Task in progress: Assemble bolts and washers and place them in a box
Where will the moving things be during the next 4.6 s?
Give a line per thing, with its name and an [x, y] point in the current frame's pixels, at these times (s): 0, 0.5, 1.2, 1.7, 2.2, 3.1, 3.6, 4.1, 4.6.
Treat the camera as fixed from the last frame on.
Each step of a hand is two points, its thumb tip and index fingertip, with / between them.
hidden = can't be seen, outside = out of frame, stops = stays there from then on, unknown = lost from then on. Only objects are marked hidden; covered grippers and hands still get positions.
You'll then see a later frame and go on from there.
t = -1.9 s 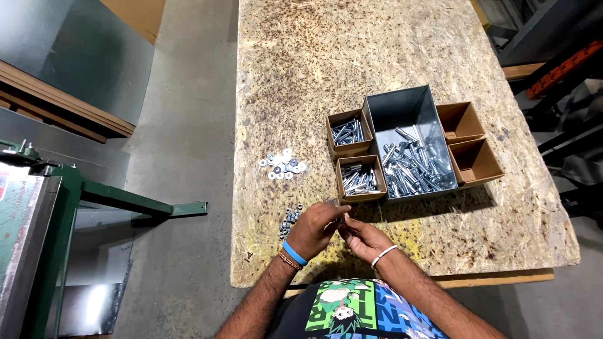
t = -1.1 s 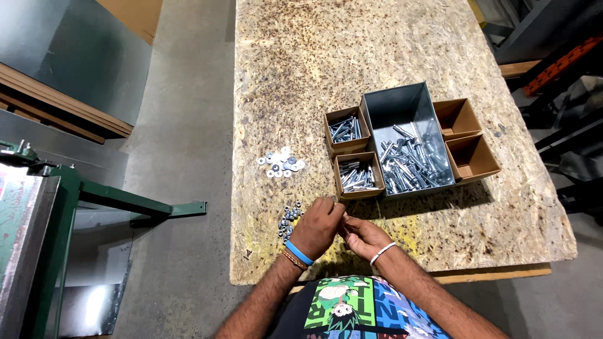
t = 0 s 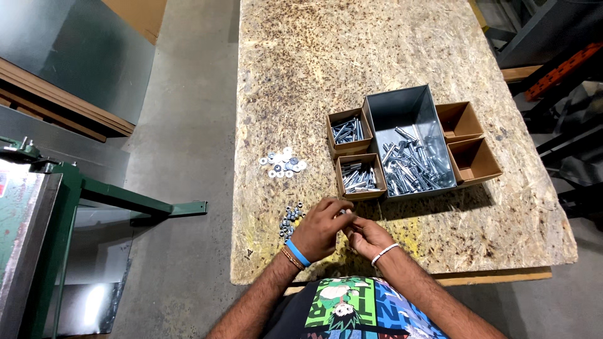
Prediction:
assembled sleeve anchor bolt: [348, 214] [348, 216] [362, 204] [423, 169] hidden hidden hidden hidden hidden
metal anchor sleeve: hidden hidden hidden hidden hidden [369, 169] [357, 174] [368, 175] [380, 176]
left hand: [343, 221]/[353, 219] [336, 217]/[344, 215] [333, 219]/[340, 207] [301, 215]/[299, 208] [351, 186]/[349, 182] [361, 176]/[361, 171] [357, 173]/[358, 165] [350, 153]/[352, 147] [350, 131]/[357, 131]
right hand: [346, 215]/[347, 212] [350, 210]/[349, 211] [369, 188]/[373, 194] [416, 174]/[417, 171] [388, 190]/[390, 186] [382, 182]/[387, 174] [366, 180]/[367, 176] [366, 182]/[367, 170] [379, 181]/[378, 168]

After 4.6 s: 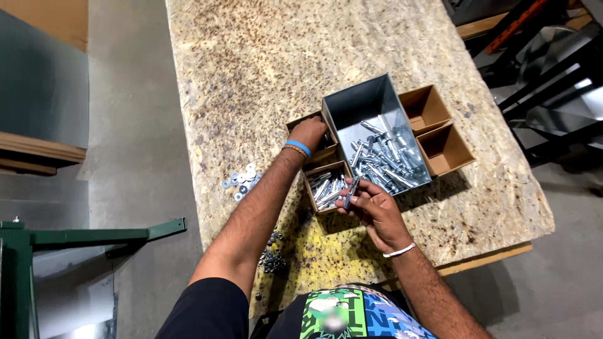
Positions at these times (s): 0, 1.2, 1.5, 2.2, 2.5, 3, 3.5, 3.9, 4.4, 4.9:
metal anchor sleeve: [351, 191] [321, 248] [316, 251] [329, 235] [335, 230] [329, 234] [332, 238] [333, 237] [341, 234] [338, 235]
steel bolt: hidden [301, 219] [300, 227] [328, 222] [332, 222] hidden hidden hidden hidden hidden
flat washer: hidden hidden hidden hidden [239, 186] [320, 240] [326, 232] [328, 231] [333, 228] [332, 227]
left hand: [315, 132]/[322, 130] [284, 198]/[283, 194] [288, 209]/[287, 205] [242, 199]/[235, 194] [245, 192]/[238, 189] [325, 239]/[321, 231] [282, 225]/[280, 219] [278, 219]/[271, 218] [328, 248]/[324, 244] [327, 248]/[324, 246]
right hand: [352, 199]/[348, 181] [319, 247]/[310, 233] [313, 251]/[305, 235] [329, 229]/[325, 219] [335, 226]/[332, 218] [330, 222]/[327, 220] stops

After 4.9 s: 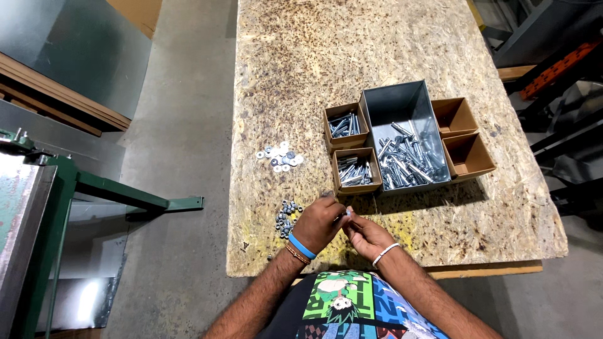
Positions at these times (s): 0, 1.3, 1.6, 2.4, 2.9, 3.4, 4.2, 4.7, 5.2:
metal anchor sleeve: [353, 221] [352, 221] [352, 219] [351, 217] [353, 209] [398, 159] hidden hidden hidden
left hand: [346, 217]/[343, 214] [342, 217]/[360, 198] [345, 212]/[341, 208] [344, 211]/[338, 209] [342, 210]/[338, 208] [337, 204]/[344, 191] [335, 184]/[334, 177] [350, 180]/[351, 186] [356, 174]/[358, 165]
right hand: [350, 210]/[346, 210] [349, 212]/[347, 211] [348, 208]/[346, 206] [351, 205]/[348, 205] [351, 197]/[353, 202] [386, 163]/[392, 154] [370, 140]/[370, 135] [387, 147]/[388, 143] [358, 171]/[357, 154]

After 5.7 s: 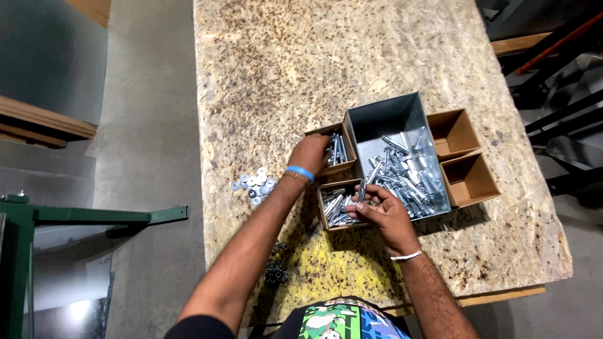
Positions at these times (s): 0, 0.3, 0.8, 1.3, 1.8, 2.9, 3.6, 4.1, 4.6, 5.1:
metal anchor sleeve: [362, 191] [369, 198] [358, 211] [322, 264] [323, 269] [342, 242] [332, 258] [338, 260] [339, 251] [337, 247]
steel bolt: hidden hidden [320, 169] [299, 234] [315, 251] [338, 236] hidden hidden hidden hidden
flat washer: hidden hidden hidden hidden hidden [274, 214] [327, 253] [332, 253] [333, 244] [331, 240]
left hand: [330, 154]/[327, 149] [337, 148]/[332, 149] [320, 173]/[315, 162] [295, 226]/[280, 211] [312, 238]/[307, 236] [281, 211]/[281, 207] [319, 266]/[312, 252] [267, 229]/[271, 225] [327, 269]/[325, 261] [326, 264]/[323, 260]
right hand: [356, 206]/[357, 188] [363, 207]/[362, 195] [358, 218]/[356, 205] [318, 266]/[314, 251] [319, 262]/[314, 242] [342, 231]/[340, 233] [326, 248]/[326, 249] [335, 247]/[333, 249] [339, 237]/[337, 241] [336, 233]/[333, 238]

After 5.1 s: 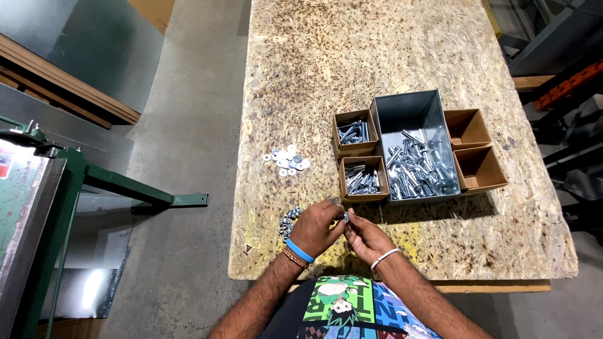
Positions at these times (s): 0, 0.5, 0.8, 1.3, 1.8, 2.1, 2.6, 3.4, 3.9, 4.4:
metal anchor sleeve: [351, 223] [351, 223] [351, 222] [353, 221] [362, 207] [367, 202] [428, 166] hidden hidden hidden
metal anchor sleeve: hidden hidden hidden hidden hidden hidden hidden [362, 177] [391, 183] [388, 194]
left hand: [343, 219]/[341, 216] [352, 220]/[353, 206] [350, 217]/[349, 206] [341, 216]/[349, 208] [347, 211]/[341, 211] [349, 204]/[355, 196] [364, 189]/[363, 186] [370, 162]/[363, 168] [358, 131]/[365, 130] [346, 137]/[343, 137]
right hand: [351, 210]/[348, 215] [352, 207]/[347, 211] [352, 207]/[349, 211] [352, 204]/[351, 210] [358, 199]/[365, 208] [370, 190]/[376, 196] [419, 177]/[423, 164] [367, 184]/[366, 175] [381, 185]/[386, 177] [389, 191]/[389, 181]

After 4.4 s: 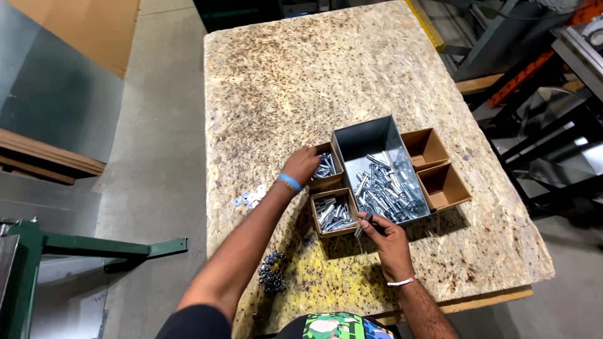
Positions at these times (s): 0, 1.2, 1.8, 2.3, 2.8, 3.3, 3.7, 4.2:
metal anchor sleeve: [361, 227] [315, 273] [312, 278] [319, 254] [332, 247] [323, 263] [325, 262] [334, 259]
steel bolt: hidden [278, 254] [293, 254] [315, 243] [328, 240] hidden hidden hidden
flat washer: hidden hidden hidden hidden [266, 218] [315, 261] [319, 256] [328, 253]
left hand: [315, 168]/[312, 169] [284, 255]/[287, 245] [295, 248]/[287, 240] [263, 220]/[253, 213] [275, 223]/[274, 218] [312, 256]/[310, 251] [284, 255]/[281, 251] [314, 257]/[309, 252]
right hand: [361, 224]/[360, 213] [312, 276]/[308, 260] [307, 275]/[303, 261] [319, 247]/[315, 241] [332, 238]/[332, 237] [320, 253]/[320, 252] [327, 255]/[324, 253] [337, 250]/[337, 250]

